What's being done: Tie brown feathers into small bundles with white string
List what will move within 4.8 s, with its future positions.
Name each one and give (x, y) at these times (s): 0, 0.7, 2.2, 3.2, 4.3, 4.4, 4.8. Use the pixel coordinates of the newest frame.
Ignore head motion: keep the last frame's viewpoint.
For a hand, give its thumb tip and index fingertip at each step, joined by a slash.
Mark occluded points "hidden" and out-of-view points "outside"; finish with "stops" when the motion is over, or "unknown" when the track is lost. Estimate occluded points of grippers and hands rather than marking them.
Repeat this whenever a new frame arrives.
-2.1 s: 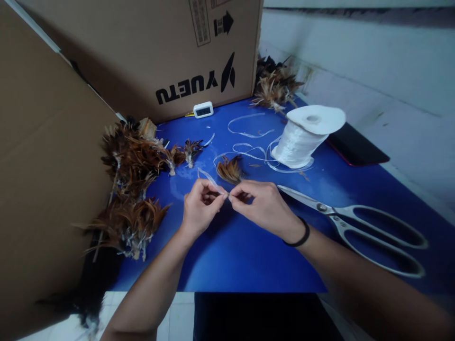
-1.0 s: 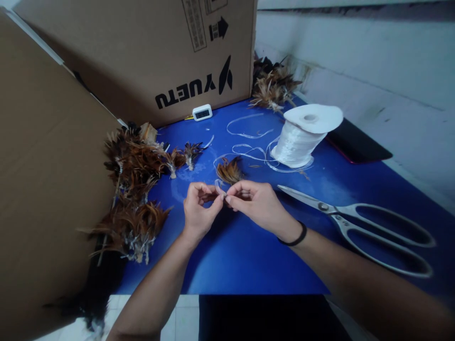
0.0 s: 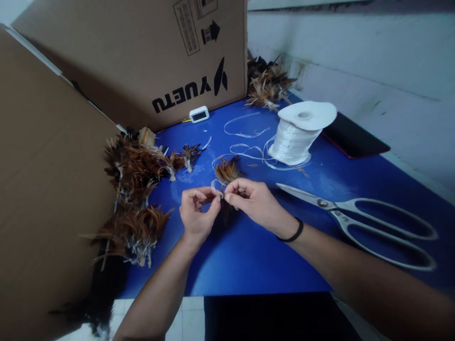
small tied brown feather bundle: (227, 211) (227, 209) (234, 211) (238, 210) (234, 210) (235, 209) (222, 206)
short piece of white string: (215, 186) (213, 187) (221, 187) (224, 193) stops
left hand: (221, 198)/(204, 198) (221, 197)/(203, 196) (222, 196)/(224, 194) (225, 197)/(225, 195) (220, 194)/(221, 197) (220, 194)/(221, 196) (217, 191)/(223, 204)
right hand: (226, 196)/(227, 198) (226, 194)/(225, 199) (233, 194)/(231, 196) (231, 194)/(229, 197) (227, 195)/(225, 196) (227, 197)/(224, 197) (232, 189)/(226, 188)

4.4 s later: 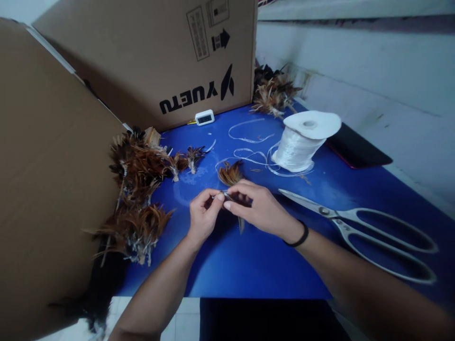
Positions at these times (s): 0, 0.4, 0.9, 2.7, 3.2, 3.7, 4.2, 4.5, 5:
large silver scissors: (334, 216) (334, 216) (334, 216) hidden (247, 252) (238, 240) (237, 233) (238, 229) (240, 230)
small tied brown feather bundle: (238, 212) (225, 208) (223, 203) (194, 179) (194, 175) (193, 174) (195, 175) (197, 175) (201, 176)
short piece of white string: (225, 194) (227, 195) (229, 199) (220, 188) (219, 187) (219, 187) (226, 192) (216, 202) (216, 202)
left hand: (223, 196)/(225, 199) (221, 193)/(226, 207) (228, 199)/(228, 200) (209, 188)/(205, 186) (208, 189)/(204, 186) (207, 189)/(203, 187) (211, 190)/(207, 190) (214, 192)/(211, 193) (217, 193)/(214, 194)
right hand: (231, 199)/(227, 200) (236, 192)/(229, 190) (235, 193)/(224, 188) unknown

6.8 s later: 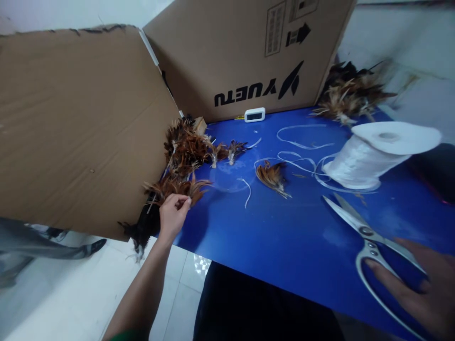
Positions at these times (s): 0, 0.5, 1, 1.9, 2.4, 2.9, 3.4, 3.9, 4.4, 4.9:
bunch of loose brown feathers: (272, 177) (272, 177) (272, 177) (269, 170) (266, 170) (260, 172) (265, 171) (265, 171) (264, 172) (253, 173)
left hand: (190, 199)/(189, 200) (184, 207)/(179, 208) (209, 183)/(211, 185) (243, 173)/(247, 174) (262, 179)/(262, 183) (262, 181)/(258, 187) (259, 181)/(258, 187) (262, 180)/(259, 184) (264, 180)/(260, 185) (258, 176)/(254, 182)

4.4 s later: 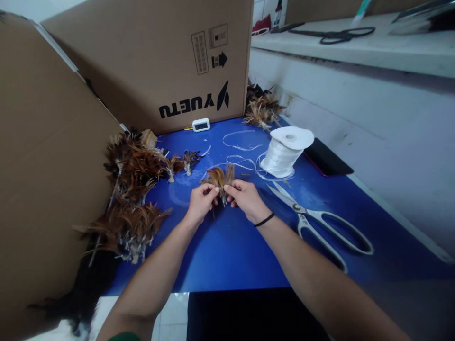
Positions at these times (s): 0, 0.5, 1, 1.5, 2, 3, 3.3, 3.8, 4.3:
bunch of loose brown feathers: (220, 180) (210, 182) (214, 185) (211, 182) (219, 179) (221, 179) (223, 180) (223, 180) (227, 180)
left hand: (221, 188)/(219, 193) (215, 185)/(213, 191) (215, 184)/(207, 185) (223, 186)/(228, 195) (223, 187)/(224, 198) (223, 189)/(225, 192) (224, 189)/(226, 197) (223, 188)/(224, 196) (223, 188)/(222, 197)
right hand: (224, 186)/(230, 193) (230, 179)/(231, 187) (238, 171)/(237, 177) (229, 178)/(226, 181) (224, 184)/(226, 189) (224, 184)/(226, 188) (223, 186)/(225, 190) (223, 187)/(224, 190) (221, 189)/(222, 191)

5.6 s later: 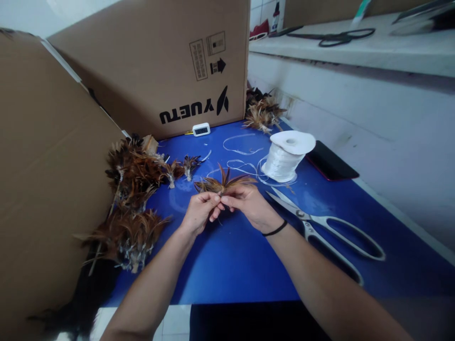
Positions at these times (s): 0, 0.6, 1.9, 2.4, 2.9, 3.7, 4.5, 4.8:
bunch of loose brown feathers: (229, 187) (231, 190) (215, 189) (220, 192) (220, 193) (226, 191) (228, 185) (225, 185)
small fan of reddish-brown feathers: hidden hidden (205, 175) (208, 174) (214, 178) (214, 177) (211, 175) (210, 173)
left hand: (221, 195)/(222, 206) (217, 194)/(216, 199) (201, 186)/(201, 192) (208, 188)/(207, 193) (212, 190)/(211, 195) (211, 189)/(210, 194) stops
right hand: (221, 198)/(221, 197) (220, 199)/(219, 207) (229, 203)/(231, 202) (235, 196)/(234, 199) (229, 196)/(226, 197) (243, 192)/(235, 193) (235, 186)/(237, 188) (233, 187)/(235, 184)

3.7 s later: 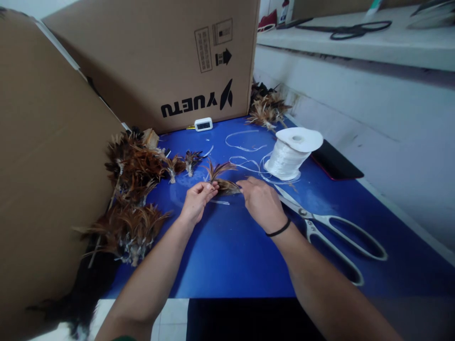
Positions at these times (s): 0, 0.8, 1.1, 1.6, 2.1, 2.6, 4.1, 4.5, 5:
small fan of reddish-brown feathers: (216, 172) (213, 170) (212, 169) (214, 169) (225, 176) (225, 177) (209, 167) stops
left hand: (213, 185)/(212, 189) (212, 183)/(212, 188) (211, 183)/(212, 187) (214, 184)/(214, 190) (222, 189)/(223, 195) (224, 191)/(224, 197) (209, 184)/(208, 186) stops
right hand: (245, 188)/(237, 189) (238, 182)/(240, 184) (236, 183)/(238, 180) (237, 183)/(236, 180) (227, 188)/(226, 185) (226, 190)/(225, 189) (251, 185)/(248, 187) (265, 181)/(262, 182) (251, 181)/(247, 179)

